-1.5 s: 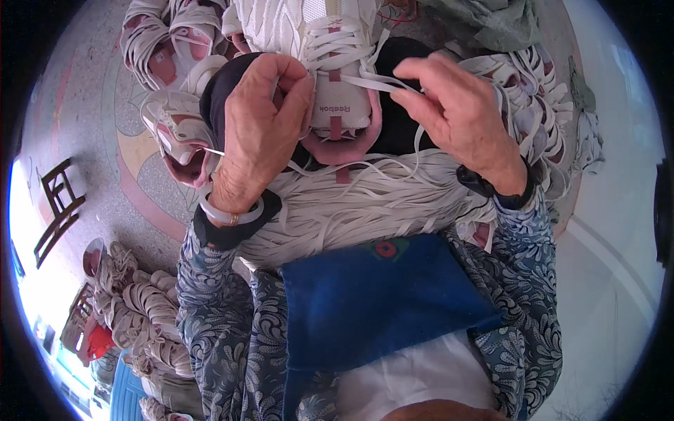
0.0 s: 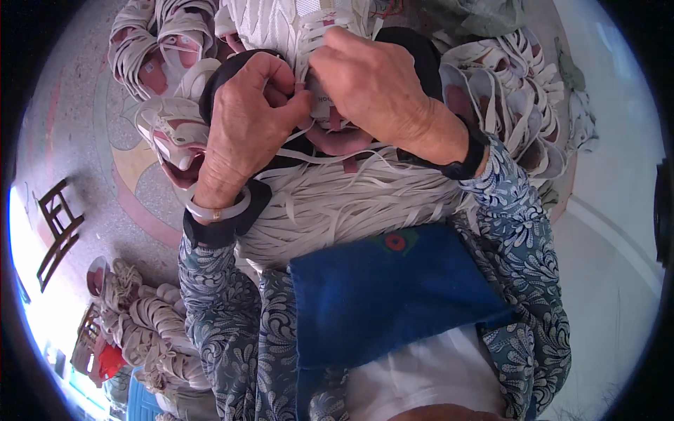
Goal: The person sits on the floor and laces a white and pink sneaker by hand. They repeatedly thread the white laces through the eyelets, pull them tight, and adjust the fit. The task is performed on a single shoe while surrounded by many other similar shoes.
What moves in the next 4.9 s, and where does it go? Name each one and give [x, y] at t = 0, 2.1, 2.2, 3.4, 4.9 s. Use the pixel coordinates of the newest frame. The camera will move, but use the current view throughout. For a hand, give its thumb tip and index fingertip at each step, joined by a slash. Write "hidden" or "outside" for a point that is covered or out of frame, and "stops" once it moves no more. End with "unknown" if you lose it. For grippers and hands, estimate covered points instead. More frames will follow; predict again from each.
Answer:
white and pink sneaker: [326, 58] [338, 70] [338, 71] [335, 68] [326, 68]
white flat shoelace: [307, 68] [323, 53] [324, 51] [382, 76] [395, 68]
left hand: [304, 93]/[287, 88] [307, 56]/[318, 76] [308, 58]/[318, 76] [327, 69]/[321, 64] [311, 71]/[302, 67]
right hand: [323, 88]/[333, 76] [333, 45]/[347, 34] [332, 44]/[345, 33] [452, 115]/[463, 111] [616, 198]/[615, 204]

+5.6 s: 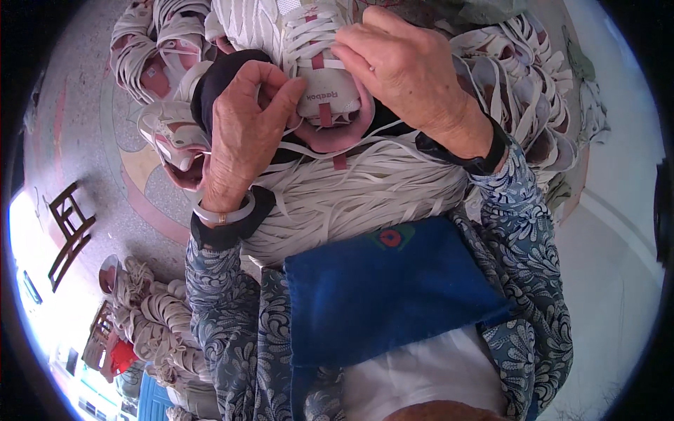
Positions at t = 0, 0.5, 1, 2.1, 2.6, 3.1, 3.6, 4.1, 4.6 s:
white flat shoelace: [333, 57] [358, 59] [342, 65] [347, 78] [371, 64] [369, 48] [321, 48] [321, 50] [317, 53]
left hand: [301, 83]/[286, 87] [300, 85]/[287, 90] [298, 65]/[283, 78] [289, 143]/[302, 139] [320, 104]/[327, 115] [315, 107]/[325, 115] [310, 100]/[305, 80] [314, 100]/[316, 91] [314, 99]/[331, 97]
right hand: [346, 53]/[362, 49] [374, 30]/[386, 35] [364, 70]/[376, 67] [381, 68]/[365, 57] outside [570, 22]/[567, 19] [336, 59]/[339, 52] [340, 65]/[339, 58] [334, 61]/[322, 54]

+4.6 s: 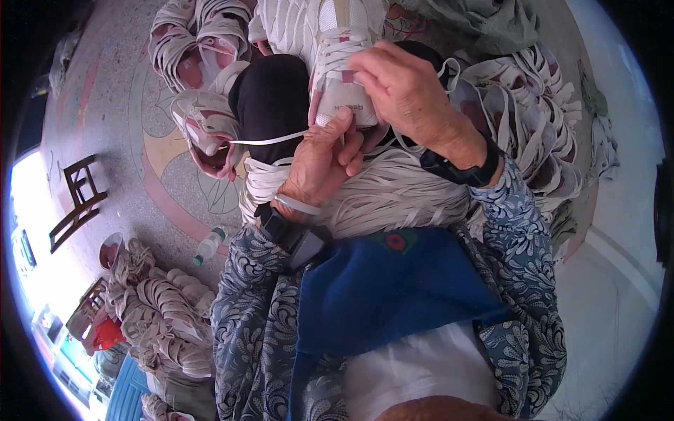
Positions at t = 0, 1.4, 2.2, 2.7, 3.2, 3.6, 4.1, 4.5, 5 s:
white and pink sneaker: [347, 72] [349, 79] [353, 79] [345, 82] [350, 87] [350, 80] [345, 74] stops
white flat shoelace: [348, 66] [335, 93] [317, 86] [307, 93] [306, 99] [310, 93] [376, 95] [365, 85] [338, 65]
left hand: [340, 105]/[355, 107] [294, 101]/[336, 126] [109, 233]/[111, 237] [107, 252]/[96, 236] [113, 220]/[127, 217] [238, 125]/[250, 125] [345, 98]/[347, 78] [345, 94]/[348, 81] [318, 57]/[315, 48]
right hand: [361, 76]/[352, 68] [249, 326]/[241, 302] [366, 80]/[371, 73] [358, 86]/[366, 79] [365, 89]/[372, 80] [357, 79]/[372, 74] [392, 109]/[387, 112] [392, 85]/[382, 78] [358, 80]/[352, 69]

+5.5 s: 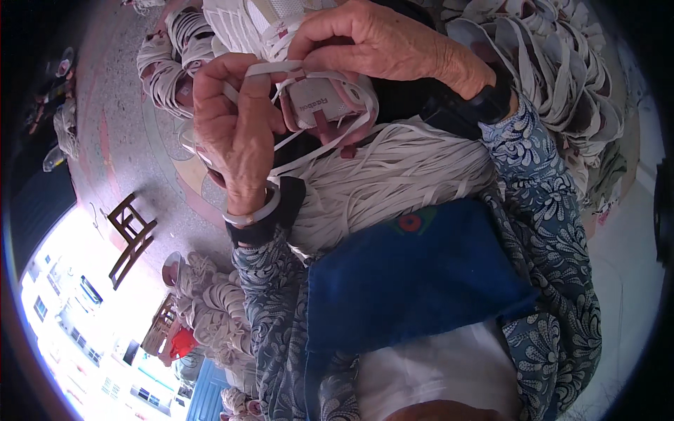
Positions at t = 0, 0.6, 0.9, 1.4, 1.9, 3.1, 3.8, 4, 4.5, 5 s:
white flat shoelace: [279, 67] [288, 73] [283, 67] [306, 72] [266, 79] [310, 58] [335, 40] [324, 49] [296, 62] [262, 100]
left hand: [262, 69]/[259, 63] [274, 85]/[265, 81] [272, 74]/[262, 69] [293, 98]/[282, 92] [178, 138]/[178, 143] [188, 199]/[197, 204] [170, 262]/[170, 262] [181, 191]/[177, 177] [301, 123]/[289, 113] [212, 170]/[225, 171]
right hand: [306, 72]/[299, 66] [317, 51]/[305, 52] [303, 68]/[293, 61] [329, 70]/[344, 68] [300, 73]/[303, 62] [417, 13]/[427, 11] [461, 10]/[471, 16] [419, 0]/outside [319, 73]/[329, 66] [364, 28]/[351, 14]

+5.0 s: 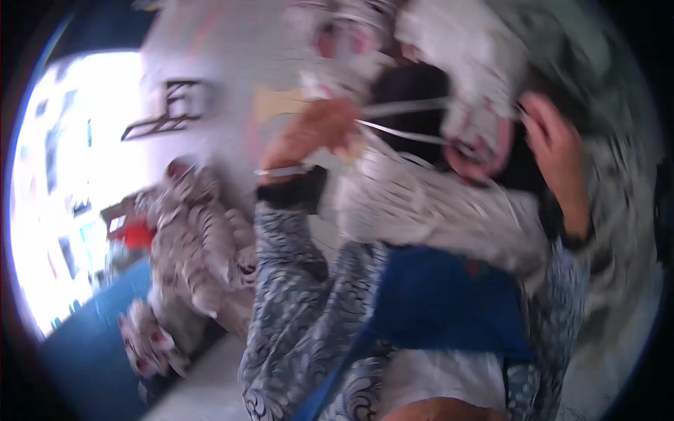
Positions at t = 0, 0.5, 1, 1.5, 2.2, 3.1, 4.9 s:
white flat shoelace: [437, 103] [389, 113] [475, 100] [479, 109] [487, 105] [479, 102] [462, 107]
left hand: [349, 114]/[351, 124] [192, 156]/[202, 164] [394, 86]/[407, 81] [443, 99]/[435, 104] [438, 112]/[441, 109] [444, 103]/[443, 98] [456, 119]/[454, 105]
right hand: [528, 119]/[526, 104] [542, 118]/[532, 109] [537, 118]/[534, 104] [517, 127]/[518, 115] [518, 125]/[518, 116] [513, 116]/[514, 115] [480, 107]/[476, 95]

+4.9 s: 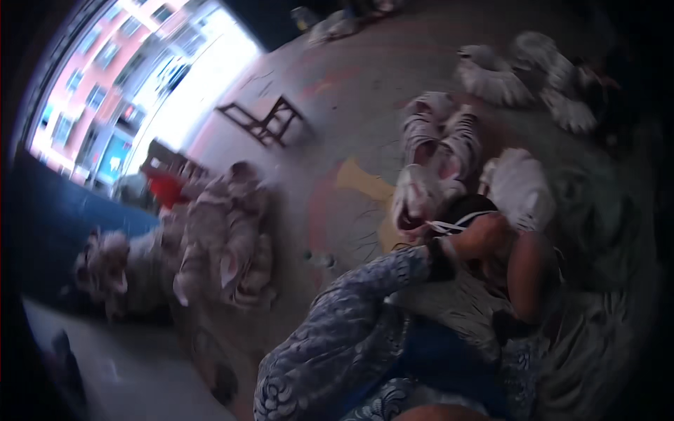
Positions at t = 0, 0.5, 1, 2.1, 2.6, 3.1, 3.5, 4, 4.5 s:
white and pink sneaker: [521, 229] [527, 223] [526, 233] [527, 239] [527, 237] [530, 240] stops
white flat shoelace: [505, 237] [522, 223] [497, 281] [515, 261] [512, 255] [513, 253] [517, 257] [533, 260] [514, 240]
left hand: [497, 244]/[499, 235] [507, 239]/[507, 231] [521, 269]/[525, 270] [512, 251]/[516, 268] [503, 253]/[504, 269] [508, 266]/[507, 271] [497, 270]/[495, 270] [500, 269]/[488, 294] [341, 162]/[342, 165]
right hand: [518, 239]/[518, 230] [514, 232]/[519, 227] [449, 345]/[454, 337] [477, 291]/[481, 294] [519, 264]/[532, 258] [524, 268]/[532, 256] [519, 280]/[517, 277] [537, 264]/[523, 266] [575, 270]/[569, 271]

